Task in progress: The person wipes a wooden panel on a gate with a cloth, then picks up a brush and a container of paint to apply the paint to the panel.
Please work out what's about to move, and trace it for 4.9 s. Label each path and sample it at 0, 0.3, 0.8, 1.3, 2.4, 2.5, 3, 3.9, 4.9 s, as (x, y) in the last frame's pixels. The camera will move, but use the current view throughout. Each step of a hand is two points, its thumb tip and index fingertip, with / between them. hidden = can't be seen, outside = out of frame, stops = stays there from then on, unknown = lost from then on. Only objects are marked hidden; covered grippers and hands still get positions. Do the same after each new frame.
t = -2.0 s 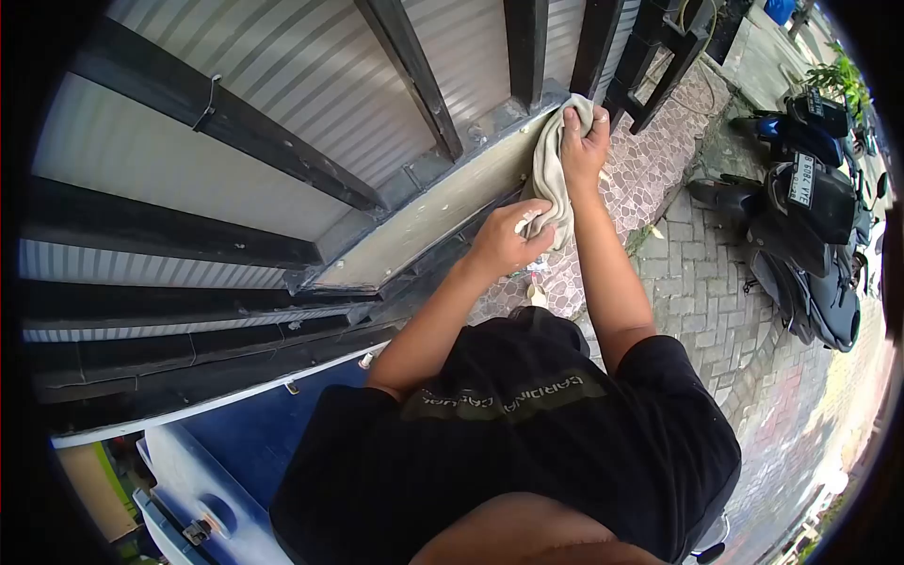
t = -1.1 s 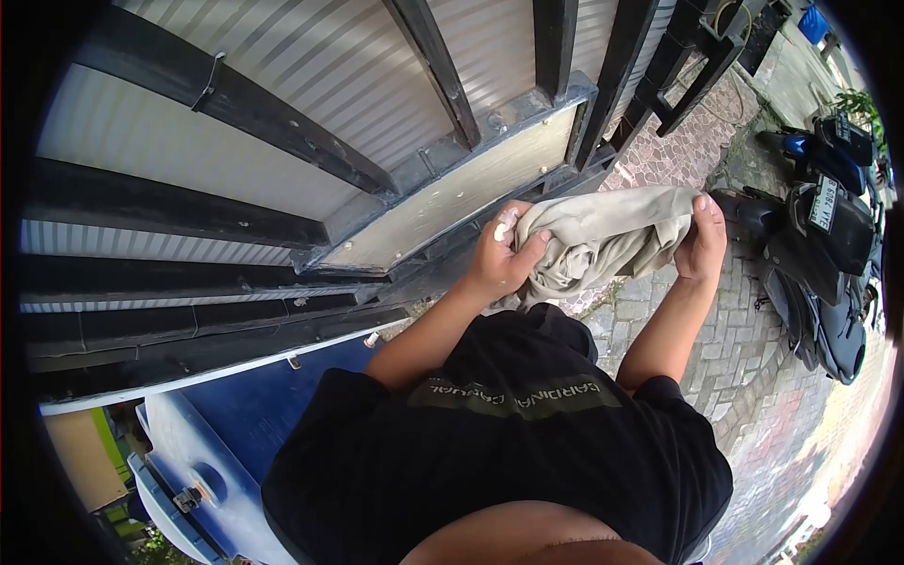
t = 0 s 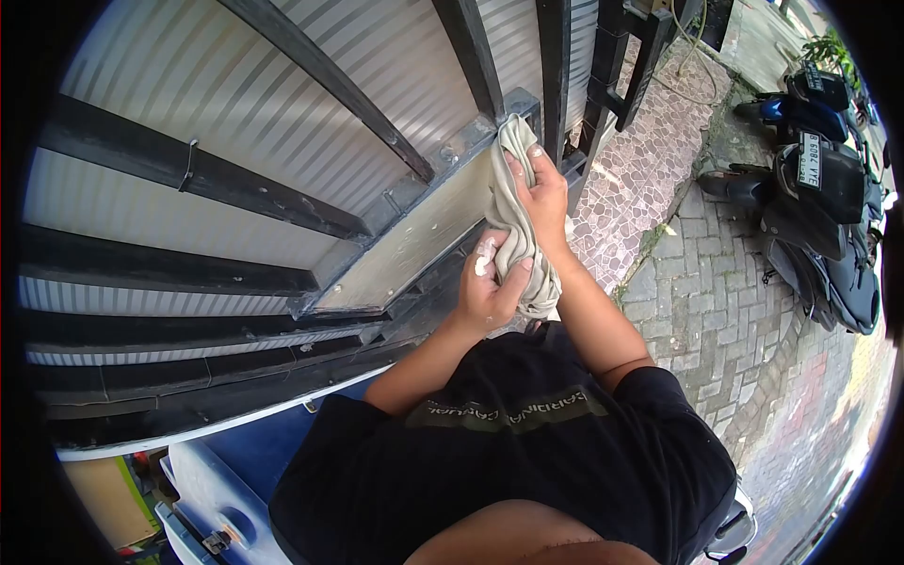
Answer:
light grey cloth: (520, 219) (506, 225) (504, 250) (505, 273) (519, 247) (523, 242) (507, 277) (488, 272) (487, 274)
left hand: (528, 258)/(523, 243) (513, 261)/(506, 246) (505, 298)/(500, 280) (490, 284)/(471, 233) (531, 267)/(533, 254) (533, 264)/(537, 248) (522, 285)/(527, 274) (499, 293)/(502, 271) (493, 288)/(497, 269)
right hand: (510, 157)/(515, 148) (497, 165)/(502, 154) (496, 183)/(493, 161) (548, 201)/(548, 188) (510, 128)/(523, 114) (517, 123)/(530, 111) (474, 157)/(486, 145) (491, 158)/(496, 154) (512, 140)/(516, 133)

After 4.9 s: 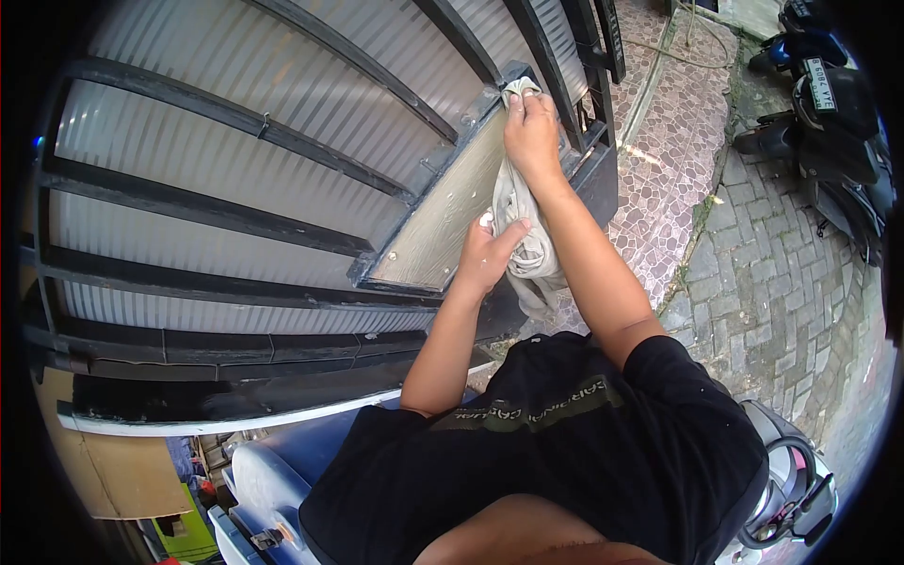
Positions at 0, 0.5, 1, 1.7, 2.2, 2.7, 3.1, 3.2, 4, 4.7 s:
light grey cloth: (520, 215) (521, 218) (521, 217) (519, 229) (494, 241) (480, 271) (469, 284) (467, 289) (448, 286) (421, 328)
left hand: (526, 223)/(528, 209) (522, 228)/(523, 214) (534, 232)/(537, 219) (528, 243)/(528, 233) (506, 259)/(505, 246) (495, 294)/(494, 279) (489, 306)/(487, 291) (484, 313)/(484, 297) (463, 322)/(461, 303) (437, 356)/(436, 341)
right hand: (514, 98)/(519, 95) (514, 95)/(520, 90) (504, 108)/(509, 105) (504, 110)/(509, 105) (482, 137)/(487, 129) (462, 170)/(466, 164) (447, 191)/(452, 186) (445, 195)/(450, 189) (444, 206)/(449, 205) (399, 256)/(402, 252)

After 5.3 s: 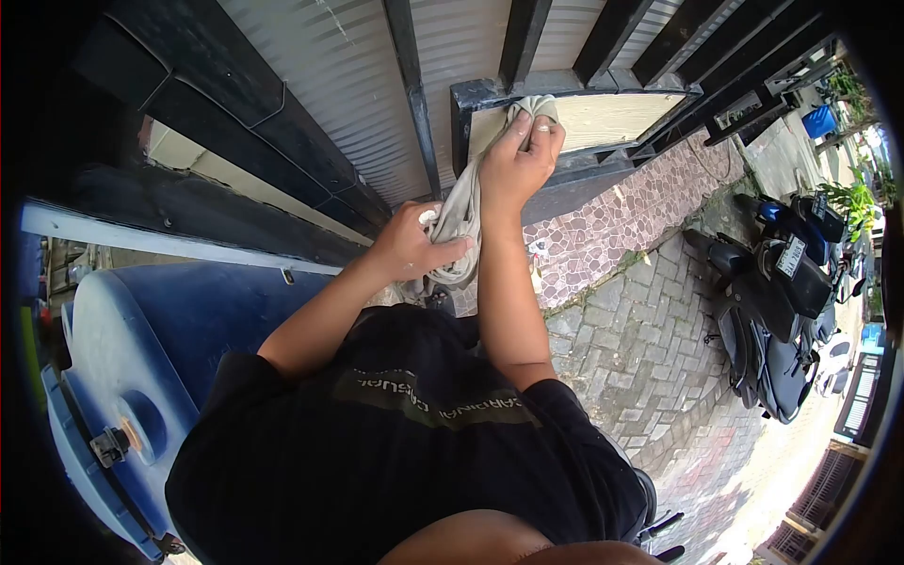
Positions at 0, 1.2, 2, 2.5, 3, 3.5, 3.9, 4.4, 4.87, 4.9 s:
light grey cloth: (463, 209) (451, 201) (493, 190) (498, 179) (494, 179) (473, 188) (461, 205) (449, 233) (461, 185) (457, 185)
left hand: (462, 245)/(460, 228) (445, 243)/(447, 222) (487, 241)/(489, 214) (491, 222)/(495, 196) (484, 223)/(481, 197) (450, 228)/(454, 202) (449, 236)/(454, 215) (435, 280)/(441, 257) (424, 244)/(432, 216) (425, 244)/(434, 217)
right hand: (516, 120)/(519, 120) (488, 113)/(505, 114) (546, 100)/(552, 109) (551, 96)/(559, 106) (559, 91)/(566, 105) (535, 100)/(547, 108) (526, 104)/(536, 114) (470, 140)/(484, 134) (529, 105)/(532, 109) (526, 107)/(530, 111)

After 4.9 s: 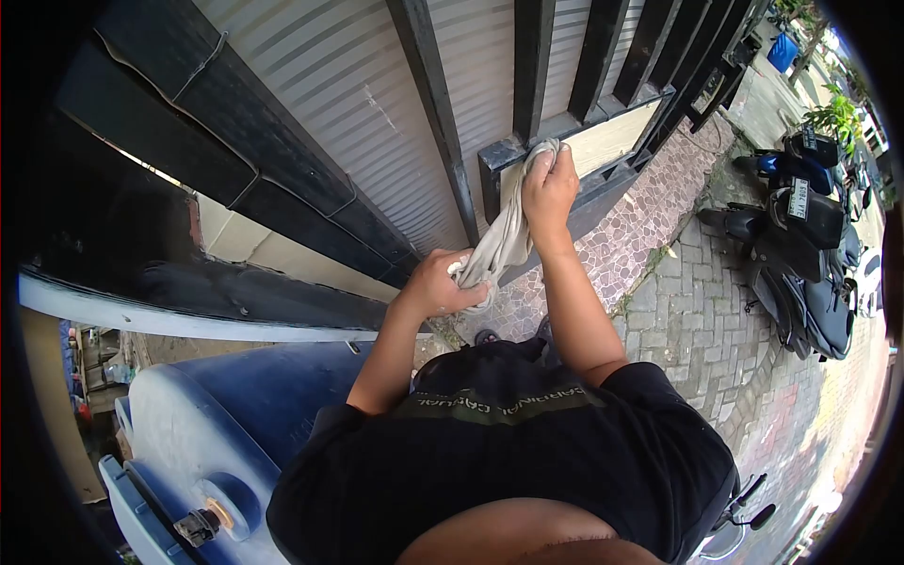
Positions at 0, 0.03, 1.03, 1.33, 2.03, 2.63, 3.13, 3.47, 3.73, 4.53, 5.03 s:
light grey cloth: (506, 233) (503, 234) (565, 240) (586, 243) (587, 232) (614, 226) (597, 245) (595, 217) (570, 225) (591, 187) (576, 197)
left hand: (488, 289)/(489, 265) (489, 288)/(490, 264) (542, 293)/(548, 271) (557, 296)/(559, 279) (584, 264)/(576, 255) (603, 272)/(601, 260) (597, 280)/(593, 269) (585, 268)/(575, 250) (584, 230)/(569, 200) (584, 197)/(585, 183) (572, 206)/(574, 191)
right hand: (541, 153)/(543, 155) (539, 155)/(542, 157) (601, 162)/(599, 174) (621, 172)/(613, 173) (562, 169)/(566, 167) (607, 163)/(610, 156) (567, 176)/(571, 168) (596, 152)/(591, 149) (590, 223)/(587, 210) (613, 127)/(615, 134) (600, 136)/(596, 143)

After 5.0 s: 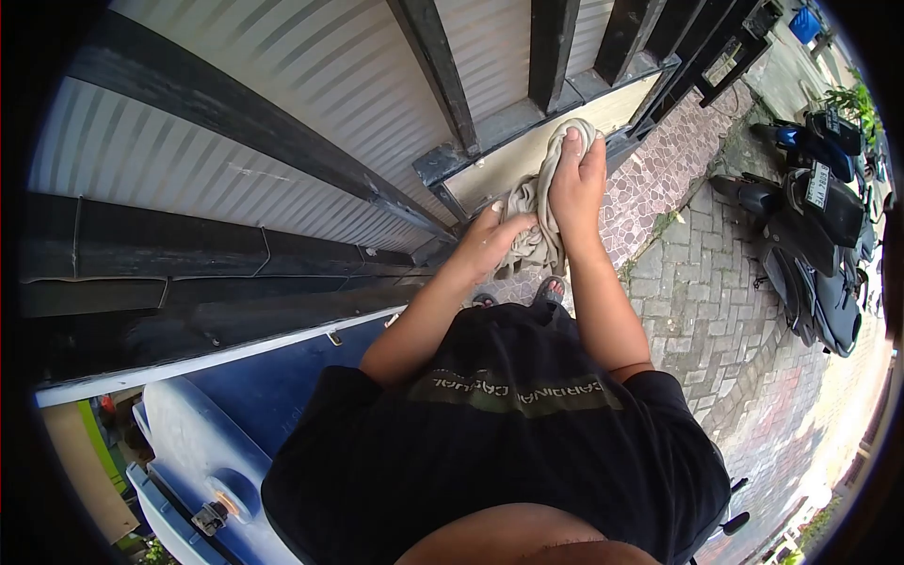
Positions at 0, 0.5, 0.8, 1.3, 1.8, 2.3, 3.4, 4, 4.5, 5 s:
light grey cloth: (540, 205) (491, 201) (551, 202) (506, 244) (555, 290) (634, 310) (711, 270) (711, 266) (694, 269) (667, 250)
left hand: (534, 216)/(542, 193) (519, 244)/(526, 227) (545, 222)/(550, 199) (506, 272)/(520, 257) (530, 289)/(553, 275) (649, 306)/(660, 298) (672, 273)/(662, 268) (558, 383)/(543, 386) (600, 325)/(585, 313) (595, 319)/(589, 307)
right hand: (571, 130)/(569, 137) (486, 192)/(497, 180) (601, 119)/(606, 126) (510, 232)/(513, 223) (602, 311)/(604, 298) (647, 327)/(662, 308) (745, 275)/(738, 268) (740, 264)/(738, 264) (726, 264)/(723, 261) (687, 234)/(682, 233)

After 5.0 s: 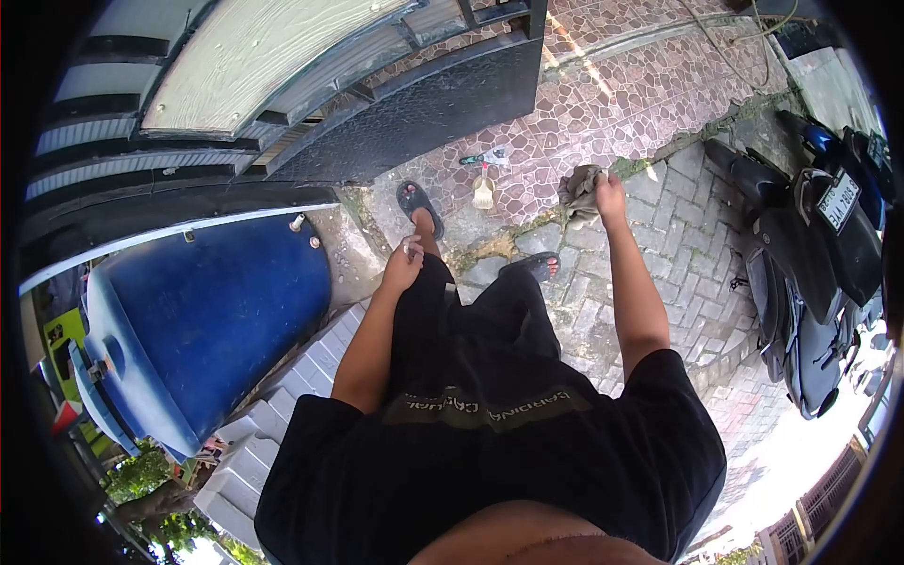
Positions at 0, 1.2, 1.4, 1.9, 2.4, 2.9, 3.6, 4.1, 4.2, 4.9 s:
light grey cloth: (581, 194) (549, 156) (549, 156) (549, 156) (549, 156) (549, 156) (549, 156) hidden hidden hidden
paintbrush with red-tipped handle: (483, 185) (484, 183) (483, 186) (503, 198) (547, 218) (594, 215) (586, 257) (520, 244) (506, 240) (506, 296)
small plastic paint container: (483, 192) (483, 192) (483, 192) (483, 192) (481, 189) (490, 228) (526, 238) (496, 232) (487, 231) (461, 246)
left hand: (420, 253)/(418, 237) (451, 213)/(448, 209) (456, 199)/(454, 195) (467, 186)/(462, 182) (473, 192)/(471, 197) (482, 234)/(481, 239) (495, 238)/(494, 250) (459, 242)/(462, 255) (450, 242)/(452, 254) (480, 308)/(402, 229)
right hand: (598, 175)/(596, 174) (484, 172)/(492, 171) (481, 178)/(489, 177) (507, 193)/(505, 196) (571, 223)/(560, 220) (608, 231)/(600, 222) (590, 224)/(589, 218) (534, 212)/(535, 207) (510, 221)/(521, 207) (508, 241)/(511, 217)

